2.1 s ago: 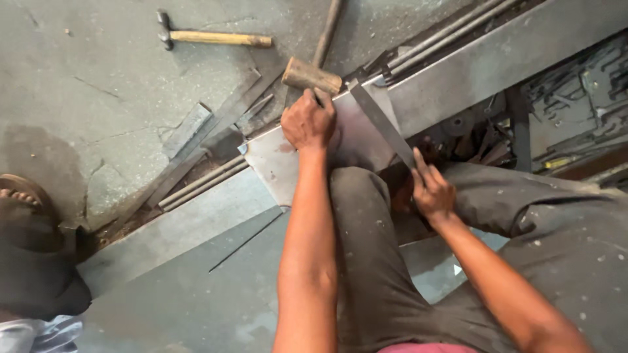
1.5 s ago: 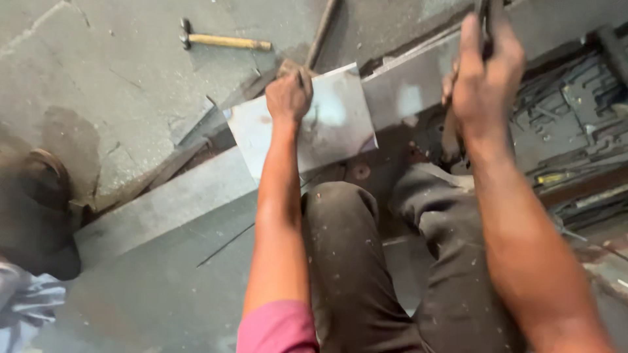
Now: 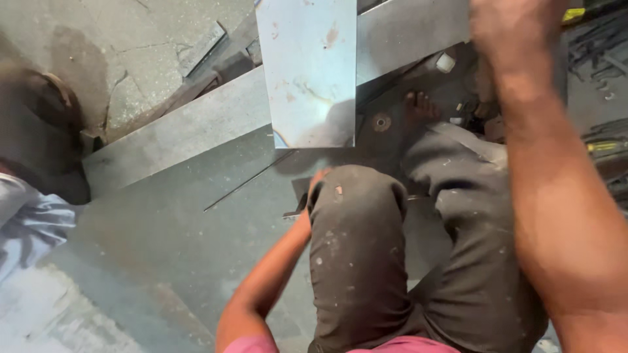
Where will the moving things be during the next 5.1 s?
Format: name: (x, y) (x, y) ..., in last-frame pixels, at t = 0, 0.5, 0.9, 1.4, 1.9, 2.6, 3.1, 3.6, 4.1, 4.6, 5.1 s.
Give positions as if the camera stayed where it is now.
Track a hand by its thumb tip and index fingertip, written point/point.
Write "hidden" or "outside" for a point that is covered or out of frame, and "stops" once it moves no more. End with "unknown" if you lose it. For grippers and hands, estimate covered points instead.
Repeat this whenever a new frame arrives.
rectangular steel plate: (309, 64) (309, 64) (324, 41) (317, 105) (286, 128) (237, 60) (239, 54) (234, 45) (232, 46) (230, 38) (228, 37)
flat metal file with wooden handle: (486, 49) (458, 32) (474, 27) (501, 32) (438, 9) (320, 64) (329, 105) (323, 100) (327, 58) outside outside
dark metal try square: (302, 208) (335, 192) (334, 159) (334, 159) hidden hidden hidden hidden hidden hidden hidden
left hand: (359, 194)/(356, 187) (351, 199)/(346, 189) (283, 76)/(232, 71) (260, 93)/(262, 97) (242, 85)/(239, 90) (221, 51)/(228, 66) (225, 41)/(228, 66) (226, 38)/(230, 63) (223, 35)/(228, 59) stops
right hand: outside (433, 54)/(472, 1) (450, 59)/(488, 10) (473, 52)/(520, 8) (413, 24)/outside (323, 86)/(332, 59) (331, 123)/(338, 97) (326, 110)/(331, 81) (332, 83)/(334, 53) (316, 28)/outside (319, 53)/(323, 22)

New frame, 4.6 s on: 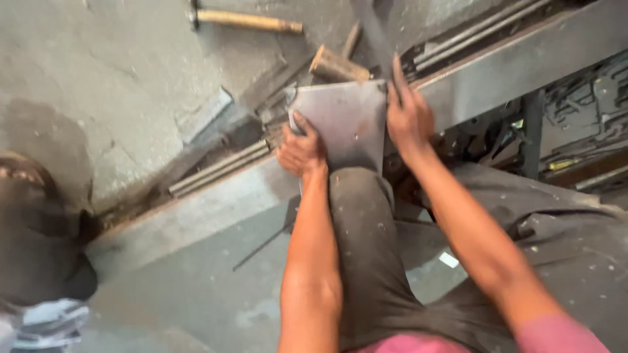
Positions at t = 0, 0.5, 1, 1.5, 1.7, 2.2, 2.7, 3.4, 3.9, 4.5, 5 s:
rectangular steel plate: (341, 135) (339, 136) (339, 134) (336, 129) (337, 125) (336, 132) (336, 131) (331, 126) (335, 131) (341, 129) (339, 140)
flat metal file with wooden handle: (387, 64) (383, 75) (392, 116) (397, 136) (376, 49) (380, 76) (390, 119) (384, 49) (455, 153) (374, 87) (418, 152)
left hand: (297, 115)/(293, 131) (296, 114)/(290, 129) (296, 113)/(291, 130) (292, 109)/(291, 126) (293, 114)/(286, 129) (291, 114)/(289, 130) (292, 109)/(288, 125) (285, 112)/(284, 127) (296, 108)/(282, 120) (313, 111)/(292, 117) (307, 107)/(293, 122)
right hand: (394, 107)/(399, 83) (392, 125)/(400, 102) (398, 143)/(404, 120) (400, 143)/(404, 120) (390, 112)/(394, 90) (390, 121)/(398, 97) (396, 133)/(401, 110) (388, 77)/(404, 44) (447, 175)/(448, 132) (360, 130)/(369, 85) (410, 172)/(417, 136)

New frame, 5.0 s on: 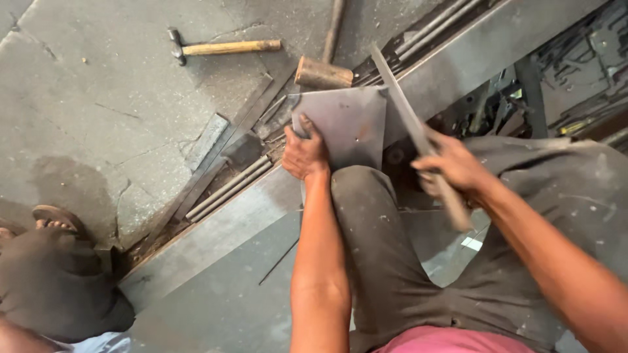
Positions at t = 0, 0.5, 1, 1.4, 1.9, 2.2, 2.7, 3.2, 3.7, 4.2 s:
flat metal file with wooden handle: (419, 137) (384, 95) (386, 77) (455, 89) (427, 95) (406, 153) (394, 96) (405, 79) (385, 92) (427, 89)
right hand: (414, 158)/(416, 122) (381, 124)/(380, 99) (374, 98)/(384, 60) (456, 104)/(436, 81) (429, 112)/(421, 95) (416, 175)/(397, 121) (398, 135)/(393, 82) (410, 108)/(408, 59) (376, 115)/(396, 75) (408, 111)/(436, 74)

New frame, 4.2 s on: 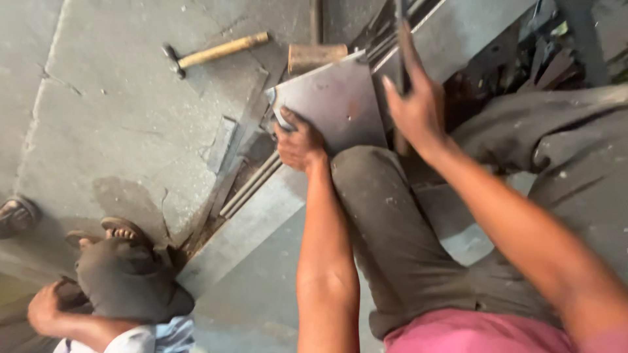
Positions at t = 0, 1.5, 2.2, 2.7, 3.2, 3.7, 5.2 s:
rectangular steel plate: (332, 116) (324, 120) (322, 118) (323, 113) (323, 108) (319, 109) (319, 114)
flat metal file with wooden handle: (402, 59) (365, 104) (350, 59) (359, 69) (380, 95) (363, 84) (360, 48)
left hand: (285, 111)/(278, 126) (279, 112)/(273, 128) (276, 109)/(272, 122) (276, 106)/(271, 123) (278, 104)/(275, 120) (272, 101)/(270, 117) (273, 102)/(271, 117)
right hand: (388, 86)/(408, 40) (378, 124)/(374, 99) (374, 96)/(366, 69) (380, 97)/(374, 72) (389, 106)/(381, 81) (375, 93)/(366, 68) (362, 63)/(380, 59)

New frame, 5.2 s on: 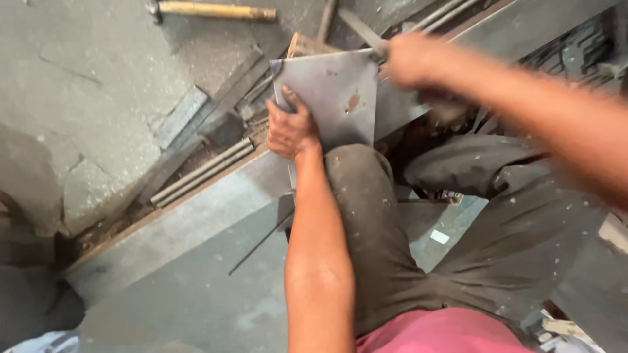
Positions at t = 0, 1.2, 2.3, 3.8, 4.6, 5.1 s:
flat metal file with wooden handle: (397, 59) (378, 117) (394, 27) (439, 155) (413, 143) (451, 61)
left hand: (287, 84)/(275, 100) (283, 84)/(272, 101) (282, 88)/(271, 103) (294, 98)/(279, 112) (290, 91)/(275, 106) (284, 88)/(269, 102)
right hand: (396, 74)/(411, 77) (365, 132)/(381, 89) (384, 41)/(404, 17) (427, 167)/(417, 115) (404, 161)/(400, 105) (442, 99)/(443, 47)

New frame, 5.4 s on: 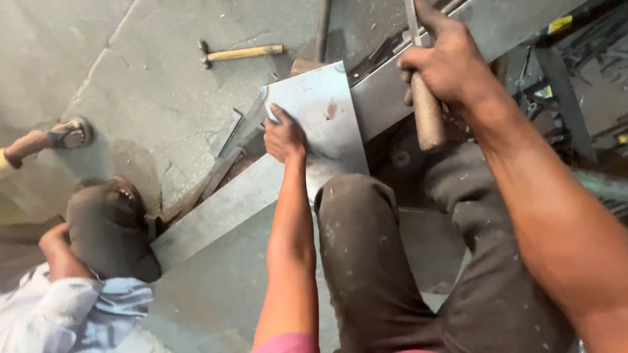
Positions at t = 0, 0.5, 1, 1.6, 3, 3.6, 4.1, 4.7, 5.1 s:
rectangular steel plate: (316, 129) (303, 133) (300, 137) (322, 130) (305, 125) (312, 124) (316, 130) (311, 128) (310, 124)
flat metal file with wooden handle: (416, 44) (427, 34) (430, 61) (384, 50) (361, 73) (395, 103) (360, 70) (352, 52) (335, 29)
left hand: (273, 100)/(275, 115) (293, 88)/(277, 101) (313, 72)/(299, 83) (320, 69)/(316, 90) (312, 67)/(311, 84) (312, 68)/(311, 83) (312, 72)/(311, 87) (310, 72)/(311, 86) (308, 69)/(309, 84)
right hand: (400, 60)/(400, 6) (411, 58)/(405, 26) (416, 72)/(418, 2) (403, 83)/(398, 47) (389, 111)/(375, 84) (404, 112)/(392, 85) (396, 105)/(383, 90) (382, 94)/(372, 70) (368, 67)/(355, 41)

